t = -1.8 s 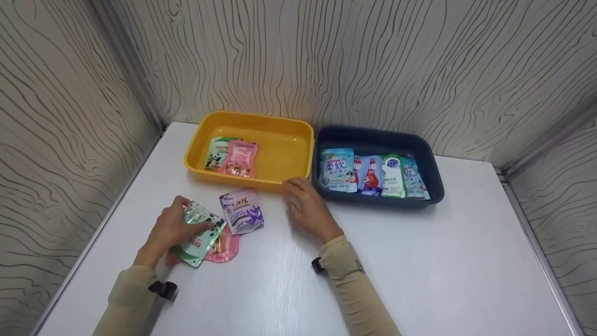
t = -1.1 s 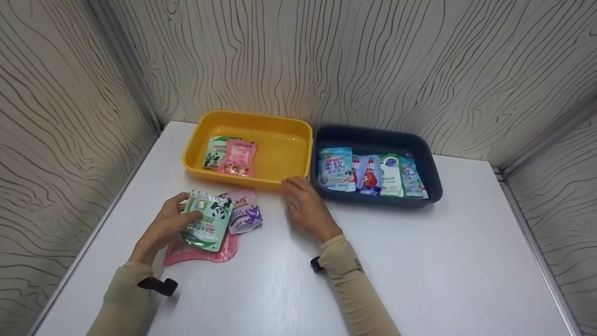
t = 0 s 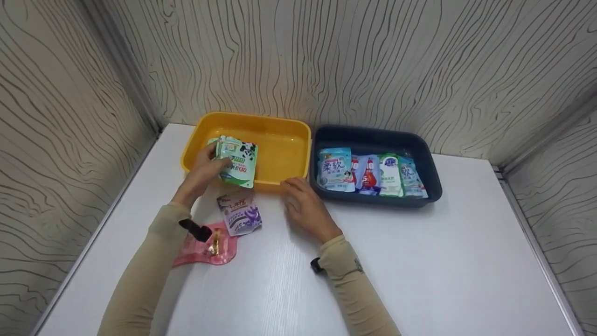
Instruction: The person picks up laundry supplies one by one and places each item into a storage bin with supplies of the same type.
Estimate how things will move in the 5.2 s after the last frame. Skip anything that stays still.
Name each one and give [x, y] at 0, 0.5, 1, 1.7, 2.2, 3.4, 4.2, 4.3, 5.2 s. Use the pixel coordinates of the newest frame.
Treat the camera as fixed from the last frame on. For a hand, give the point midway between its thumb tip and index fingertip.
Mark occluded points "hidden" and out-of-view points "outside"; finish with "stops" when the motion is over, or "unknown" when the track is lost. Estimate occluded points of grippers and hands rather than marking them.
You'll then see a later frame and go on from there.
green panda-print pouch: [236, 161] [250, 154] [256, 159] [258, 166] [252, 169] stops
pink contoured detergent pouch: [207, 246] [207, 246] [207, 246] [207, 246] [207, 246] [200, 252] [194, 242] [195, 237] [221, 192]
left hand: [236, 161] [249, 157] [253, 164] [248, 169] [240, 184] [208, 255] [197, 241] [200, 239] [227, 194]

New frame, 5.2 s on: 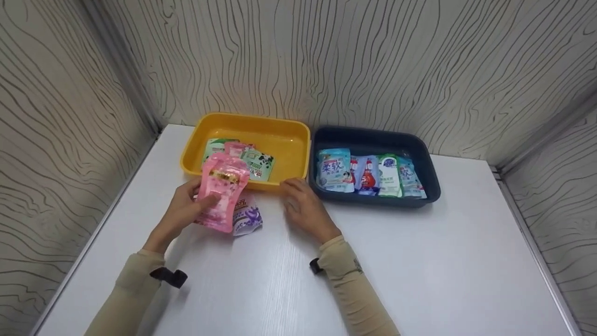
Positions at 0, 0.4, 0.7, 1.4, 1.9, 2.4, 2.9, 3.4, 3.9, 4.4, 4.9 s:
pink contoured detergent pouch: [221, 192] [240, 165] [247, 155] [265, 151] [266, 160] stops
left hand: [227, 194] [239, 174] [244, 165] [263, 165] [264, 177] [259, 175] [254, 179] [244, 201] [243, 221] stops

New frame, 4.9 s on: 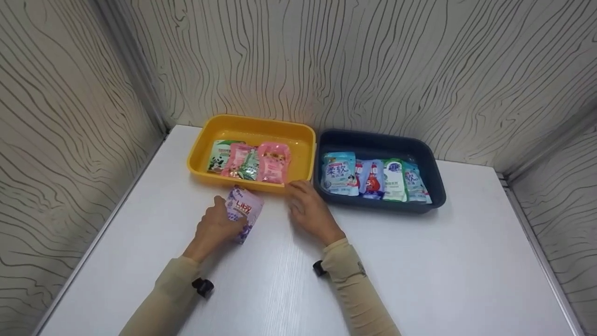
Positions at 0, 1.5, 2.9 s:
purple and white detergent pouch: [242, 214] [262, 169] [289, 166]
left hand: [243, 221] [260, 177] [289, 179]

